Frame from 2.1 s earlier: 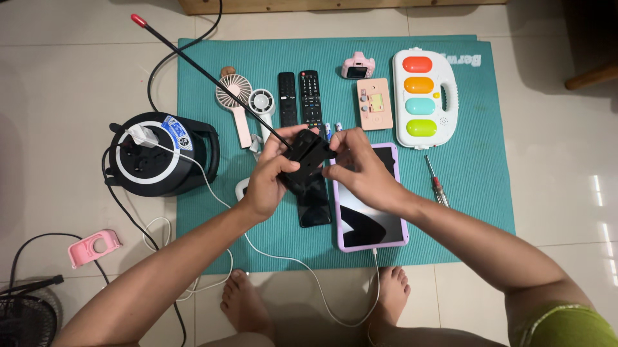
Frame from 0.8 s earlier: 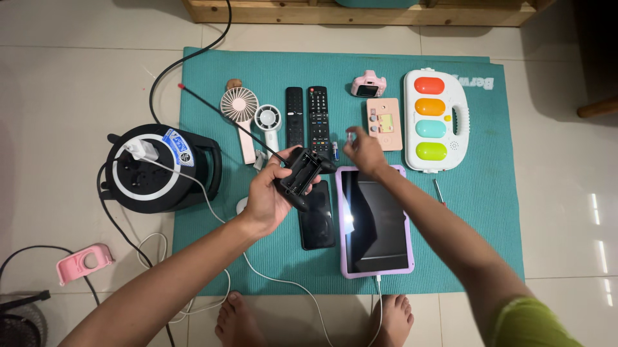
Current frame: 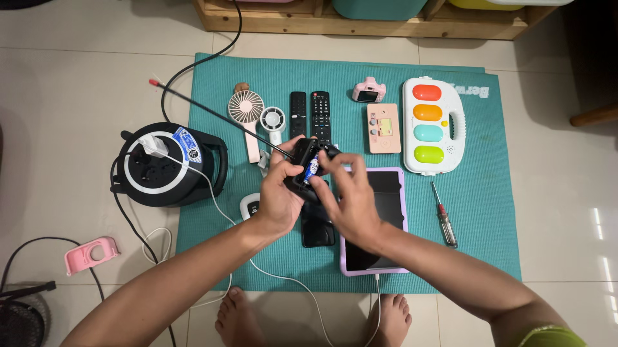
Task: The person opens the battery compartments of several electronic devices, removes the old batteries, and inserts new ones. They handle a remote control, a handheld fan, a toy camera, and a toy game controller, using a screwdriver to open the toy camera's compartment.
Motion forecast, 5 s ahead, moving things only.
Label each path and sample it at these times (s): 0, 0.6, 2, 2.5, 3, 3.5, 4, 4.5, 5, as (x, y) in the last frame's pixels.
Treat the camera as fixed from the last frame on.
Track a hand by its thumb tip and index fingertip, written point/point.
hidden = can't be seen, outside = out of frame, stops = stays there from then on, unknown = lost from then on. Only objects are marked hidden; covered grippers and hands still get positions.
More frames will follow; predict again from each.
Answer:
black toy controller with antenna: (307, 169) (301, 173) (312, 189) (315, 192) (319, 190) (324, 192) (326, 191) (332, 181) (322, 180)
black battery cover: hidden hidden hidden (367, 191) (318, 188) (324, 184) (326, 183) hidden hidden
blue and white battery: (312, 168) (303, 176) (311, 187) (310, 187) hidden hidden hidden hidden hidden
blue and white battery: (336, 153) (336, 153) (317, 189) (317, 191) hidden hidden hidden hidden hidden
left hand: (294, 170)/(301, 139) (288, 172)/(295, 151) (296, 183)/(307, 163) (299, 180)/(313, 164) (301, 174)/(321, 159) (325, 191)/(325, 166) (322, 199)/(328, 170) (323, 173)/(333, 170) (322, 177)/(324, 160)
right hand: (313, 180)/(320, 151) (336, 159)/(342, 137) (308, 206)/(319, 154) (360, 174)/(332, 166) (330, 175)/(331, 161) (335, 174)/(332, 154) (330, 191)/(327, 166) (318, 208)/(328, 182) (332, 186)/(331, 162)

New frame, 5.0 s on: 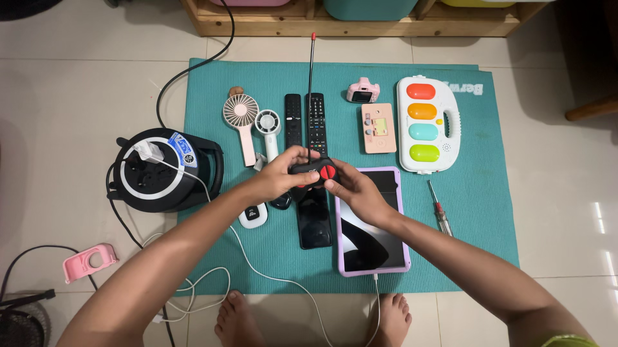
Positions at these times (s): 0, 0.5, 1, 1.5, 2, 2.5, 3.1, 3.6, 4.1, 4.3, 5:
black toy controller with antenna: (315, 174) (341, 145) (345, 138) (349, 140) (352, 141) (345, 146) stops
pink handheld game with grey back: (378, 128) (378, 128) (378, 128) (379, 123) (378, 123) (365, 129) (326, 169) (292, 206) (293, 174) stops
screwdriver with red and clear handle: (439, 210) (439, 210) (439, 210) (439, 210) (439, 210) (439, 210) (439, 210) (434, 199) (409, 170) (348, 196) (342, 197)
grey battery cover: hidden hidden hidden hidden hidden (365, 135) (328, 172) (288, 213) (292, 181) (294, 179) (296, 184)
left hand: (317, 174)/(319, 157) (332, 152)/(326, 135) (332, 146)/(333, 135) (337, 154)/(338, 140) (337, 157)/(335, 143) (336, 131)/(329, 121) (321, 175)/(311, 154) (294, 217)/(287, 184) (298, 184)/(280, 150) (300, 186)/(281, 145) (300, 191)/(284, 149)
right hand: (327, 183)/(326, 159) (352, 155)/(348, 147) (352, 147)/(355, 147) (356, 150)/(365, 153) (363, 140)/(389, 115) (385, 115)/(350, 125) (344, 141)/(309, 156) (436, 221)/(438, 209) (423, 187)/(414, 182) (377, 215)/(370, 191) (368, 218)/(365, 200)

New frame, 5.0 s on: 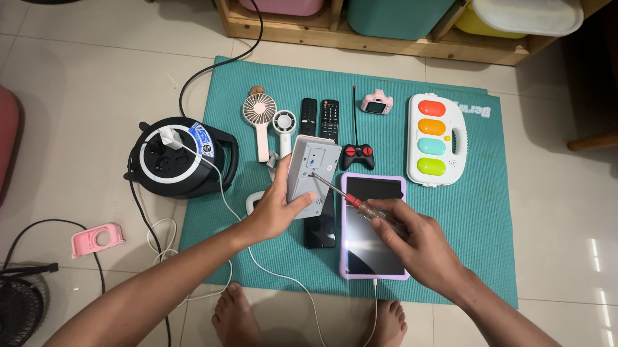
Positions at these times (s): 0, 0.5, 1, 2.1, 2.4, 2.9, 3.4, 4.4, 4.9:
pink handheld game with grey back: (312, 177) (314, 177) (312, 174) (318, 176) (320, 178) (325, 182) (327, 185) (333, 188) (377, 204)
screwdriver with red and clear handle: (355, 202) (357, 204) (355, 204) (359, 205) (365, 207) (365, 211) (367, 210) (378, 219) (425, 235)
grey battery cover: (309, 188) (311, 188) (311, 186) (317, 187) (318, 189) (321, 192) (323, 194) (330, 197) (374, 212)
left hand: (312, 195)/(300, 153) (312, 196)/(300, 153) (307, 195)/(301, 153) (313, 197)/(305, 154) (314, 198)/(308, 157) (318, 202)/(313, 158) (320, 205)/(312, 161) (326, 207)/(322, 164) (367, 220)/(374, 176)
right hand: (376, 227)/(374, 210) (374, 226)/(376, 212) (379, 215)/(366, 228) (364, 225)/(378, 222) (379, 205)/(375, 227) (376, 223)/(376, 219) (369, 232)/(360, 205) (382, 218)/(370, 224) (424, 249)/(436, 228)

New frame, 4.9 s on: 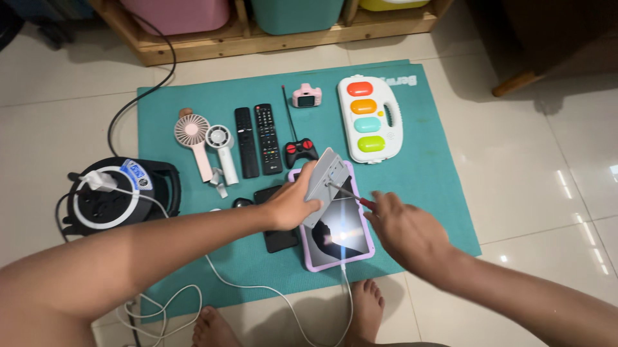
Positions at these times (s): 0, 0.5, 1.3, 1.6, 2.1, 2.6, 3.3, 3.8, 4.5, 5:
pink handheld game with grey back: (324, 187) (362, 196) (362, 186) (361, 186) (362, 187) (362, 185) (359, 189) (361, 186) (364, 184) (369, 186)
screwdriver with red and clear handle: (368, 204) (402, 198) (394, 196) (399, 197) (397, 198) (403, 191) (395, 194) (394, 200) (398, 200) (405, 199)
grey battery cover: (323, 195) (361, 201) (360, 192) (360, 192) (361, 193) (360, 191) (358, 194) (359, 192) (362, 191) (366, 192)
left hand: (318, 204)/(317, 161) (363, 208)/(357, 170) (361, 198)/(355, 165) (361, 198)/(354, 166) (361, 199)/(355, 167) (360, 197)/(354, 166) (357, 200)/(351, 169) (358, 197)/(352, 165) (361, 196)/(357, 163) (365, 198)/(363, 165)
right hand: (373, 217)/(380, 195) (414, 208)/(402, 193) (398, 210)/(398, 198) (400, 201)/(393, 207) (394, 211)/(396, 201) (400, 200)/(396, 190) (399, 211)/(391, 192) (393, 203)/(394, 213) (395, 205)/(397, 206) (397, 202)/(387, 212)

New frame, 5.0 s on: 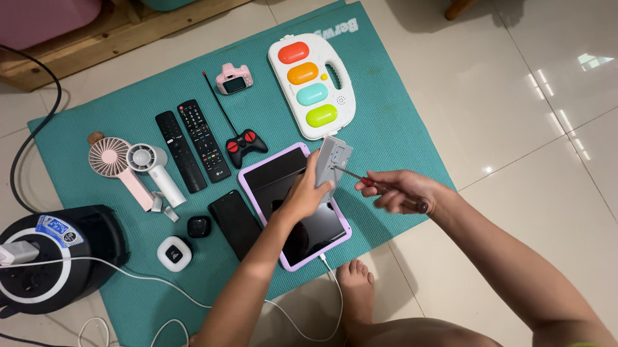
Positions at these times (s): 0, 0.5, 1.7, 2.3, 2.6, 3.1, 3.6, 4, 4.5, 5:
screwdriver with red and clear handle: (370, 182) (368, 182) (375, 182) (390, 172) (380, 172) (384, 175) stops
left hand: (331, 184)/(321, 147) (329, 180)/(317, 144) (334, 179)/(324, 145) (340, 177)/(327, 144) (343, 179)/(329, 147) (345, 180)/(331, 148) (344, 181)/(328, 150) (337, 176)/(319, 148) (333, 177)/(319, 151) (312, 160)/(321, 150)
right hand: (363, 185)/(355, 197) (367, 191)/(370, 188) (373, 189)/(373, 192) (383, 180)/(388, 169) (376, 179)/(380, 170) (350, 163)/(352, 165) (347, 164)/(345, 167) (361, 164)/(363, 158) (368, 177)/(368, 176) (351, 185)/(331, 156)

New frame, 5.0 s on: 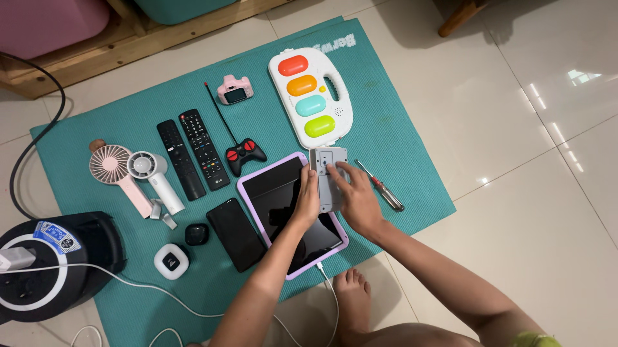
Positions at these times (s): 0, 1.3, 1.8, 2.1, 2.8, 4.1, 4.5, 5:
grey battery cover: (327, 186) (357, 163) (387, 156) stops
blue and white battery: hidden (308, 186) (311, 188) (317, 187) hidden (359, 157) (350, 171) hidden
left hand: (310, 171)/(318, 161) (298, 165)/(307, 162) (319, 182)/(307, 161) (323, 181)/(311, 161) (309, 172)/(317, 159) (310, 174)/(305, 169) (301, 172)/(305, 167) (304, 173)/(306, 165)
right hand: (347, 196)/(327, 166) (371, 159)/(376, 148) (386, 166)/(386, 163) (381, 174)/(378, 163) (327, 207)/(323, 188) (359, 163)/(358, 158) (355, 175)/(351, 170) (327, 182)/(321, 171)

